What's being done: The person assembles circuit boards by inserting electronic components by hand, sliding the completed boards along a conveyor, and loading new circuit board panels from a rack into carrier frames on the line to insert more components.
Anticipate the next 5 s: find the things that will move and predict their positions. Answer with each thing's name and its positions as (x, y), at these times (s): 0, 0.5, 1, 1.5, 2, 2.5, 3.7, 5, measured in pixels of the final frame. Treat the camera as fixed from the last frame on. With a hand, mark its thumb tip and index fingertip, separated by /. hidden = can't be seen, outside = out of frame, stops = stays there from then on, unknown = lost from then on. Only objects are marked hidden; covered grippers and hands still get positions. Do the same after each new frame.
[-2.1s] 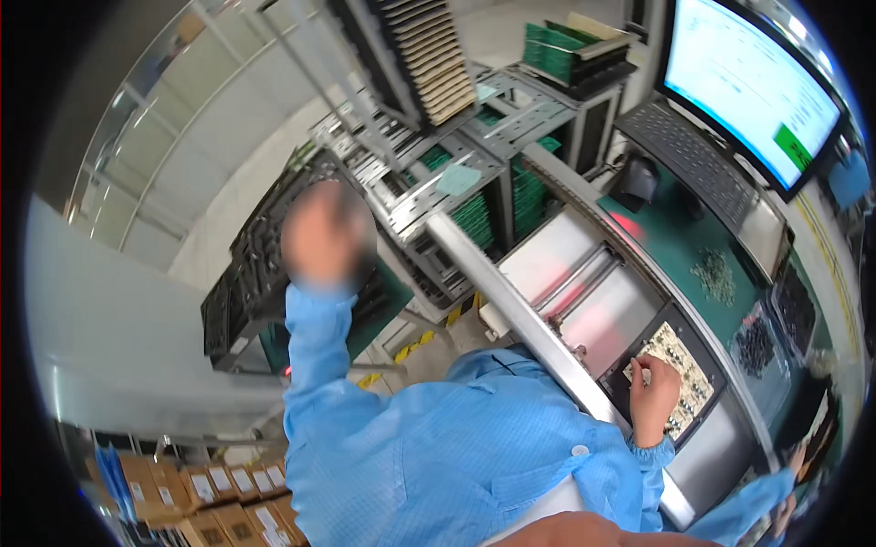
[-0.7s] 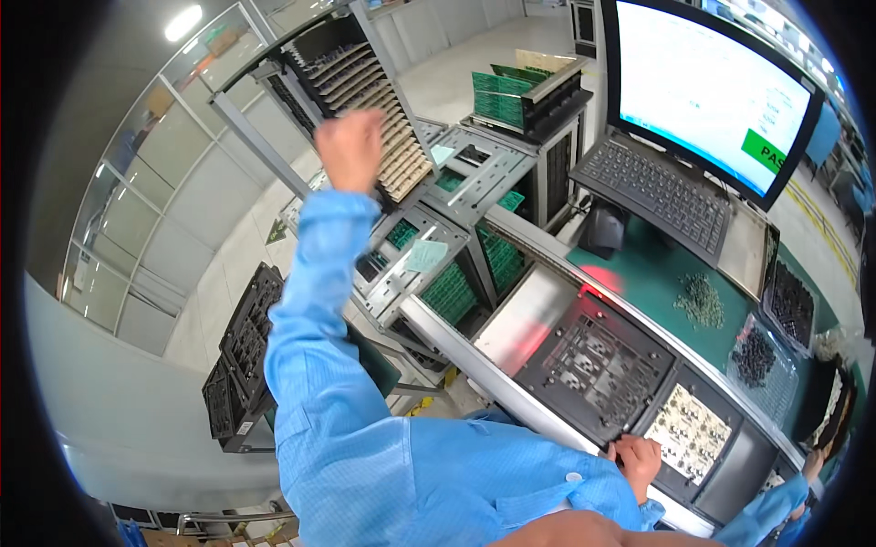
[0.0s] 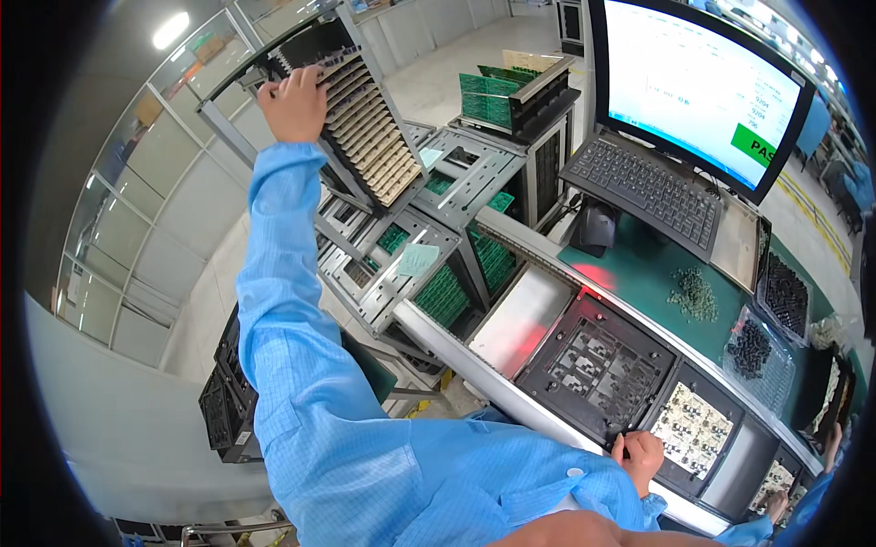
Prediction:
cream circuit board panel: (322, 67) (508, 229) (572, 295) (590, 283) (594, 285) (632, 381) (619, 381) (610, 377)
left hand: (319, 80)/(318, 67) (470, 284)/(484, 285) (565, 341)/(580, 345) (581, 325)/(599, 326) (588, 329)/(609, 328) (601, 421)/(623, 425) (572, 391)/(589, 385) (563, 344)/(571, 323)
right hand: (619, 439)/(624, 444) (621, 436)/(624, 443) (620, 433)/(623, 441) (621, 429)/(623, 439) (626, 429)/(627, 436) (659, 415)/(668, 399) (624, 428)/(630, 434) (665, 404)/(669, 395)

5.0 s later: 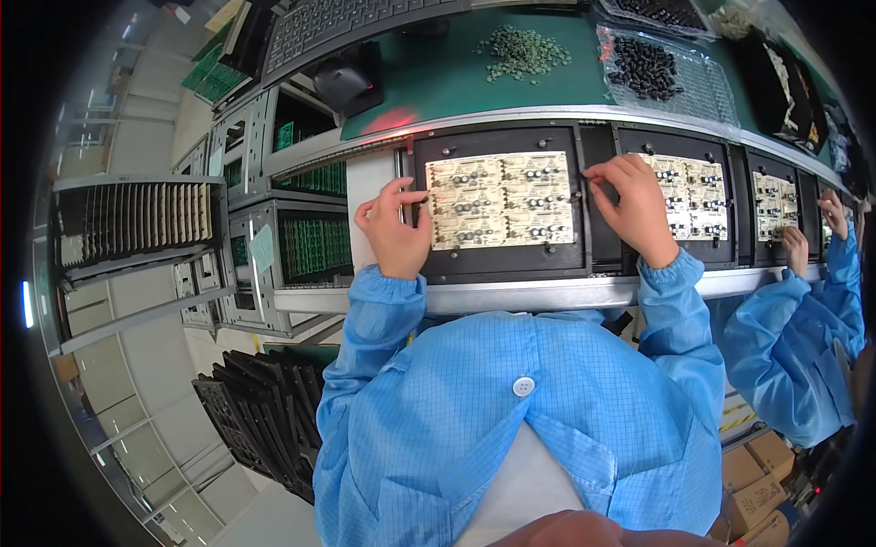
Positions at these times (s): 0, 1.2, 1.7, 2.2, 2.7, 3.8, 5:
handful of small green components: hidden hidden (483, 72) (476, 67) (479, 115) (467, 187) (529, 210)
left hand: (426, 207)/(412, 182) (447, 162)/(455, 160) (494, 84)/(479, 68) (475, 68)/(477, 63) (468, 101)/(478, 101) (478, 193)/(479, 179) (515, 215)/(523, 208)
right hand: (598, 185)/(594, 173) (569, 158)/(556, 150) (541, 105)/(543, 97) (537, 92)/(541, 86) (525, 174)/(532, 170) (546, 160)/(549, 155) (544, 213)/(547, 205)

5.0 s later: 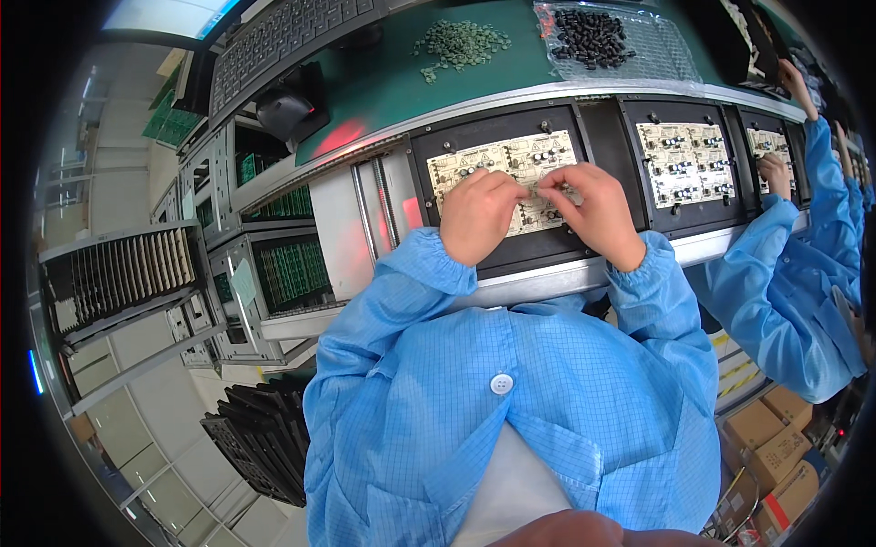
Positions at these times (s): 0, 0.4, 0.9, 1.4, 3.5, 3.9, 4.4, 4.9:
handful of small green components: (530, 193) (524, 200) (517, 208) (510, 217) hidden hidden hidden hidden
left hand: (515, 201)/(523, 192) (480, 189)/(491, 168) (488, 206)/(493, 183) (505, 222)/(509, 198) (364, 215)/(367, 196) (405, 218)/(408, 206) (423, 224)/(422, 216) (425, 225)/(422, 215)
right hand: (547, 194)/(550, 185) (540, 224)/(545, 221) (541, 226)/(545, 221) (520, 232)/(516, 216) (477, 173)/(478, 168) (482, 171)/(485, 167) stops

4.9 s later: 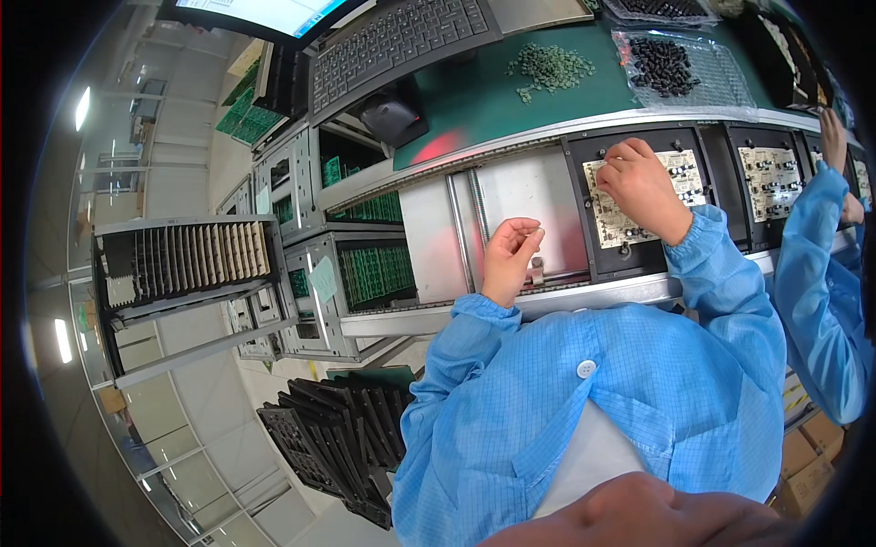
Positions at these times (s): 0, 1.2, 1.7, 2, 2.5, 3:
left hand: (540, 234)/(535, 224) (593, 220)/(593, 209) (607, 212)/(610, 210) (611, 204)/(613, 201) (608, 179)/(605, 177) (593, 192)/(591, 189)
right hand: (603, 185)/(606, 181) (590, 105)/(585, 97) (639, 173)/(635, 164) (637, 192)/(638, 185) (632, 234)/(635, 231) (637, 231)/(639, 230)

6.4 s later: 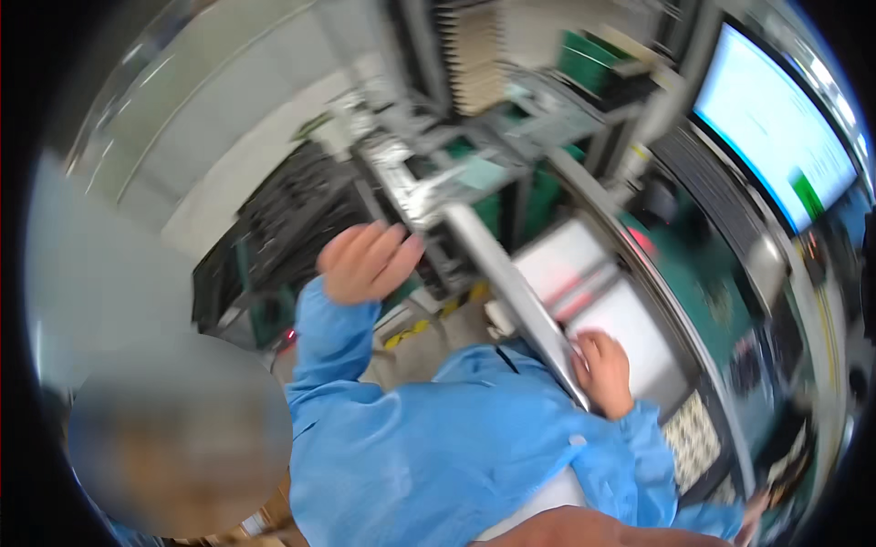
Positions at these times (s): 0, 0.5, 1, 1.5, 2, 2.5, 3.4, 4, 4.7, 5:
black carrier frame: (294, 205) (325, 208) (606, 295) (592, 308) (614, 352) stops
cream circuit board panel: hidden hidden hidden hidden outside outside (630, 274) (640, 255) (638, 354) (638, 350)
left hand: (407, 259)/(403, 243) (371, 219)/(367, 186) (580, 334)/(613, 340) (546, 273)/(556, 243) outside (479, 9)/(484, 1) (617, 349)/(635, 354) (611, 355)/(626, 359) (596, 302)/(608, 297) (588, 345)/(615, 326)
right hand: (578, 355)/(579, 342) (576, 366)/(577, 351) (600, 376)/(607, 363) (590, 387)/(595, 377) (612, 408)/(618, 409) (618, 403)/(621, 407) (654, 315)/(654, 301) (669, 292)/(666, 280) (660, 395)/(673, 383) (654, 391)/(675, 380)

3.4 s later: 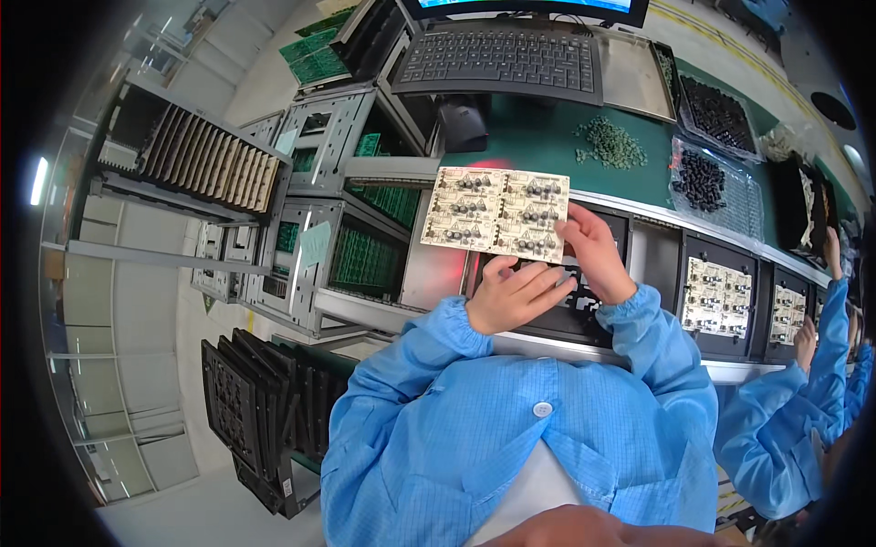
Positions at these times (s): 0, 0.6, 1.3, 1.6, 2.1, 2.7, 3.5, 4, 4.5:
cream circuit board panel: (495, 213) (493, 180) (575, 264) (569, 268) (583, 272) stops
left hand: (545, 291)/(566, 283) (545, 298)/(562, 292) (488, 267)/(493, 256) (517, 306)/(526, 271) (515, 275)/(522, 254) (537, 221)/(541, 201) (544, 227)/(547, 220) (548, 233)/(552, 222) (550, 232)/(553, 219)
right hand: (556, 224)/(546, 206) (552, 187)/(541, 175) (629, 280)/(634, 256) (620, 281)/(632, 253) (685, 477)/(695, 456) (638, 239)/(635, 229) (633, 262)/(638, 258) (631, 286)/(630, 280) (605, 315)/(617, 314)

